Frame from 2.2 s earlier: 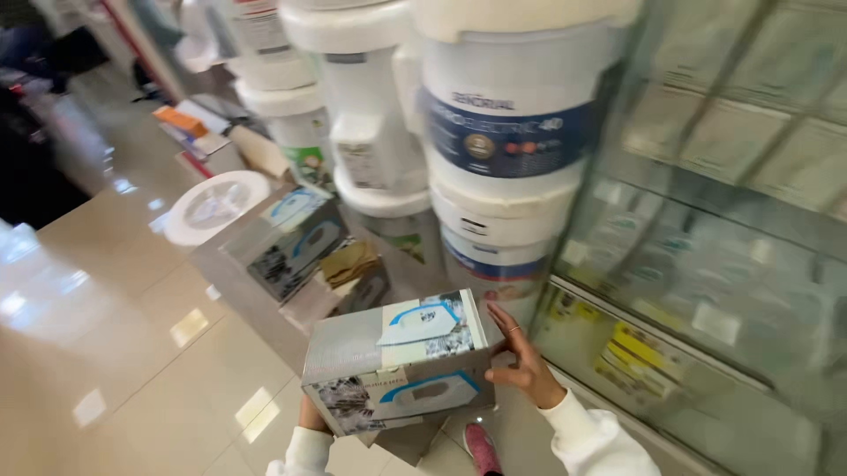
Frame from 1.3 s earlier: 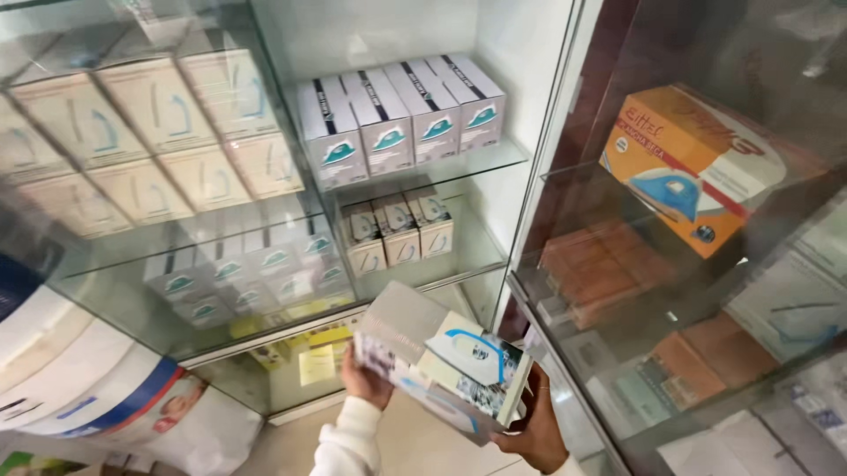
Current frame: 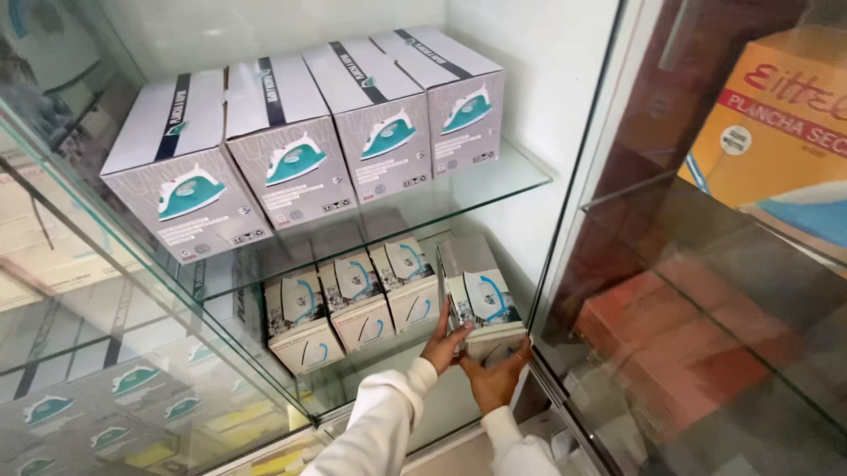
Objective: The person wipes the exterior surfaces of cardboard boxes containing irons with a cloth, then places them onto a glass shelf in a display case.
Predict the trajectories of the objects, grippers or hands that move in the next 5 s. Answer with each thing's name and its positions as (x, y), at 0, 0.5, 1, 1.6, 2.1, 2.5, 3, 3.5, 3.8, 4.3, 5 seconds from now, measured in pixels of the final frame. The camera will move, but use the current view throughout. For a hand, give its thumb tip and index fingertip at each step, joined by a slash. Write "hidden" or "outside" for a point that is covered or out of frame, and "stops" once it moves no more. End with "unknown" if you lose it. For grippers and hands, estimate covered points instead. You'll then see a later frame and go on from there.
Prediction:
grey and cream iron box: (479, 294) (458, 270) (453, 261) (461, 274) (461, 274) (461, 274) hidden hidden hidden hidden hidden
left hand: (471, 324)/(447, 295) (475, 319)/(441, 294) (488, 310)/(443, 284) (493, 314)/(448, 299) outside outside unknown
right hand: (463, 355)/(525, 333) (450, 312)/(499, 288) (470, 288)/(493, 267) (464, 308)/(486, 272) (456, 467)/(461, 440) outside outside outside outside outside outside

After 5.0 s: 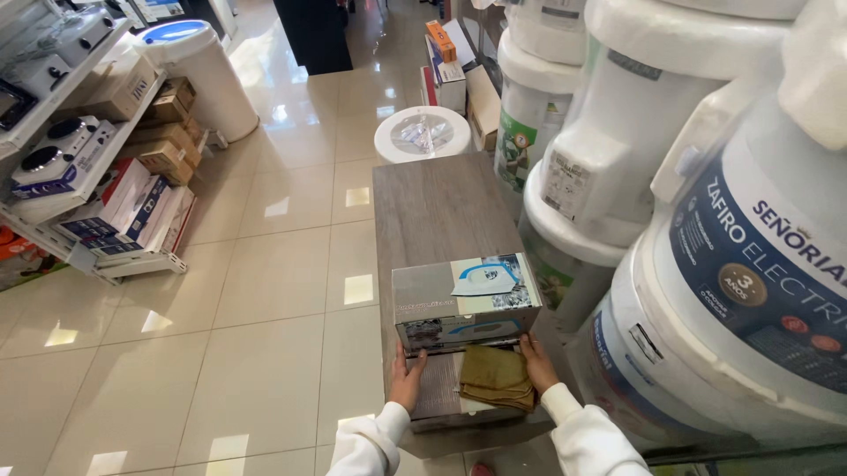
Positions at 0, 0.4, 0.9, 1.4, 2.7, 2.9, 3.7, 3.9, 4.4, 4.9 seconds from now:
grey and cream iron box: (463, 390) (464, 402) (476, 433) (461, 286) (458, 263) (453, 265) (458, 267) (458, 265) (480, 262) (468, 266)
olive yellow cloth: (496, 376) (503, 390) (540, 431) (520, 262) (533, 231) (513, 234) (515, 232) (550, 231) (393, 261) (483, 234)
grey and cream iron box: (464, 299) (463, 328) stops
grey and cream iron box: (463, 348) (464, 365) stops
left hand: (423, 351)/(397, 336) (433, 403)/(405, 372) outside/(416, 407) (416, 323)/(387, 251) (425, 326)/(398, 242) (424, 325)/(399, 242) (415, 324)/(394, 245) (416, 325)/(396, 247) (417, 321)/(404, 258) (422, 326)/(393, 245)
right hand: (523, 334)/(528, 328) (515, 384)/(521, 378) (559, 429)/(560, 411) (544, 247)/(553, 221) (510, 274)/(524, 227) (456, 283)/(487, 222) (480, 270)/(483, 230) (519, 257)/(522, 223) (386, 317)/(365, 273) (492, 215)/(514, 167)

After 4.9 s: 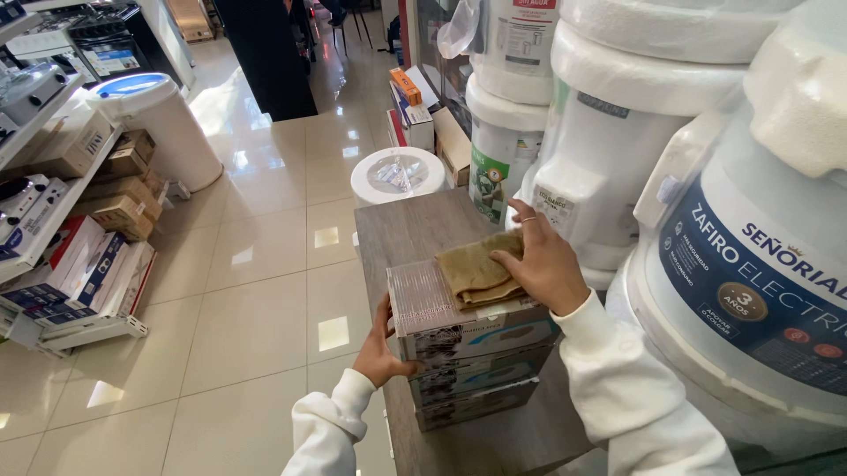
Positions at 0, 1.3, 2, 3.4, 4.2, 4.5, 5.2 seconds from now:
olive yellow cloth: (482, 268) (515, 261) (477, 276) (544, 261) (525, 267) (453, 275) (495, 287)
left hand: (427, 368)/(389, 286) (425, 371)/(388, 291) (429, 373)/(387, 292) (402, 305)/(386, 298) (382, 287)/(399, 281) (380, 290)/(391, 286) (374, 282)/(378, 285)
right hand: (492, 250)/(508, 202) (459, 294)/(479, 245) (441, 328)/(444, 266) (518, 268)/(515, 293) (484, 295)/(510, 242) (392, 320)/(432, 260) (452, 325)/(473, 269)

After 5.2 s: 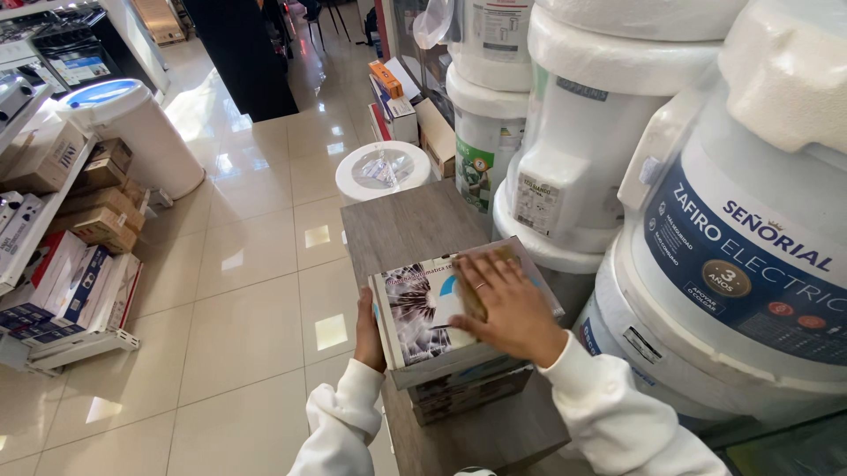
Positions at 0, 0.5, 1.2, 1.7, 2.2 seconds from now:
olive yellow cloth: (484, 280) (468, 283) (482, 290) (499, 267) (390, 312)
left hand: (362, 283)/(367, 286) (363, 295)/(373, 294) (365, 290)/(380, 289) (364, 287)/(379, 294) (339, 363)/(343, 296)
right hand: (443, 322)/(462, 263) (407, 324)/(442, 265) (441, 339)/(455, 273) (440, 292)/(474, 246) (364, 385)/(368, 298)

